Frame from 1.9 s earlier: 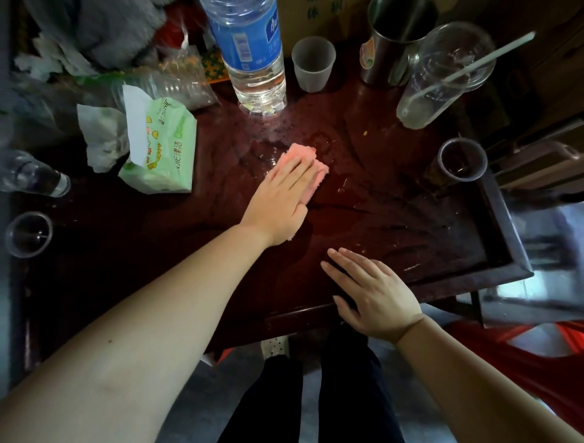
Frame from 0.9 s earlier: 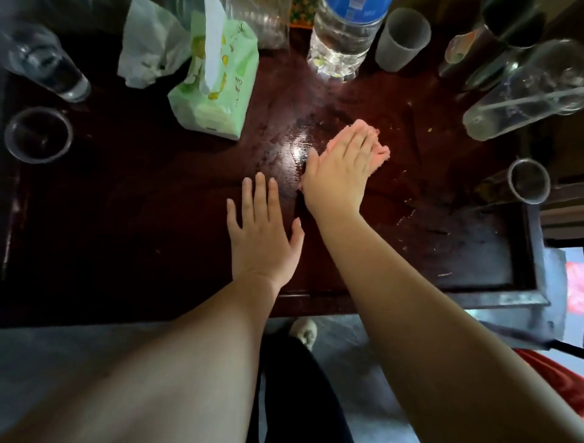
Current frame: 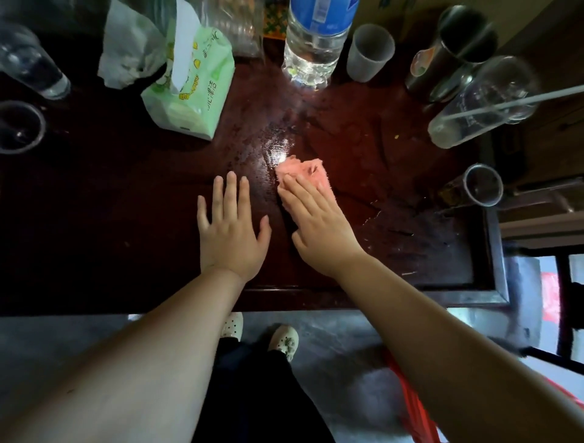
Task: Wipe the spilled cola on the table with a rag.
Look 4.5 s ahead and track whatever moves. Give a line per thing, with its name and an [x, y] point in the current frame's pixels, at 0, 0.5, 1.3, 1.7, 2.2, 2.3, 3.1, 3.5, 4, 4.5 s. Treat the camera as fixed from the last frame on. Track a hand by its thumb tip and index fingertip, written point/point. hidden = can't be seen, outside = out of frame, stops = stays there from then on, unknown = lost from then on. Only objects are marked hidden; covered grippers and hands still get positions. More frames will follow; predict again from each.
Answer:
pink rag: [311, 195] [313, 197] [318, 150] [312, 170] [320, 165] [326, 168] [388, 190] [370, 151] [338, 169] [357, 147]
left hand: [262, 217]/[238, 183] [267, 208]/[258, 184] [265, 205]/[255, 175] stops
right hand: [299, 227]/[285, 188] [293, 211]/[289, 181] [295, 153]/[301, 127] [294, 185]/[306, 159] [330, 173]/[320, 136] [342, 173]/[337, 137] [389, 183]/[399, 156] [364, 147]/[366, 121] [343, 184]/[319, 153] [359, 150]/[355, 116]

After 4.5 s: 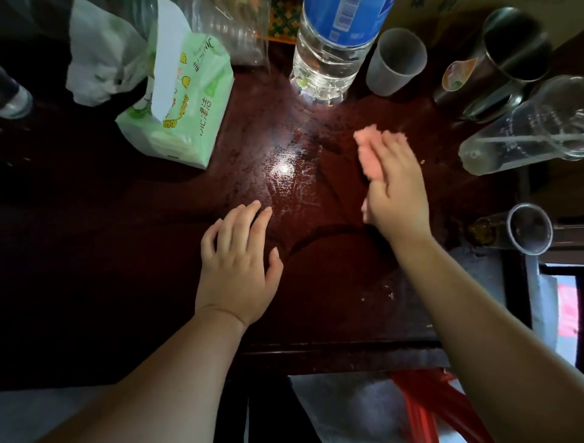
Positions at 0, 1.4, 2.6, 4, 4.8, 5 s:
pink rag: [377, 173] [388, 229] [312, 193] [334, 241] [354, 234] [347, 238]
left hand: [270, 247]/[260, 209] [271, 247]/[261, 209] [270, 246]/[260, 208] [274, 255]/[262, 218] [378, 257]/[374, 204] [366, 260]/[364, 209]
right hand: [381, 179]/[377, 137] [371, 247]/[400, 200] [312, 220]/[292, 172] [401, 314]/[431, 284] [396, 323]/[419, 286] [398, 324]/[416, 286]

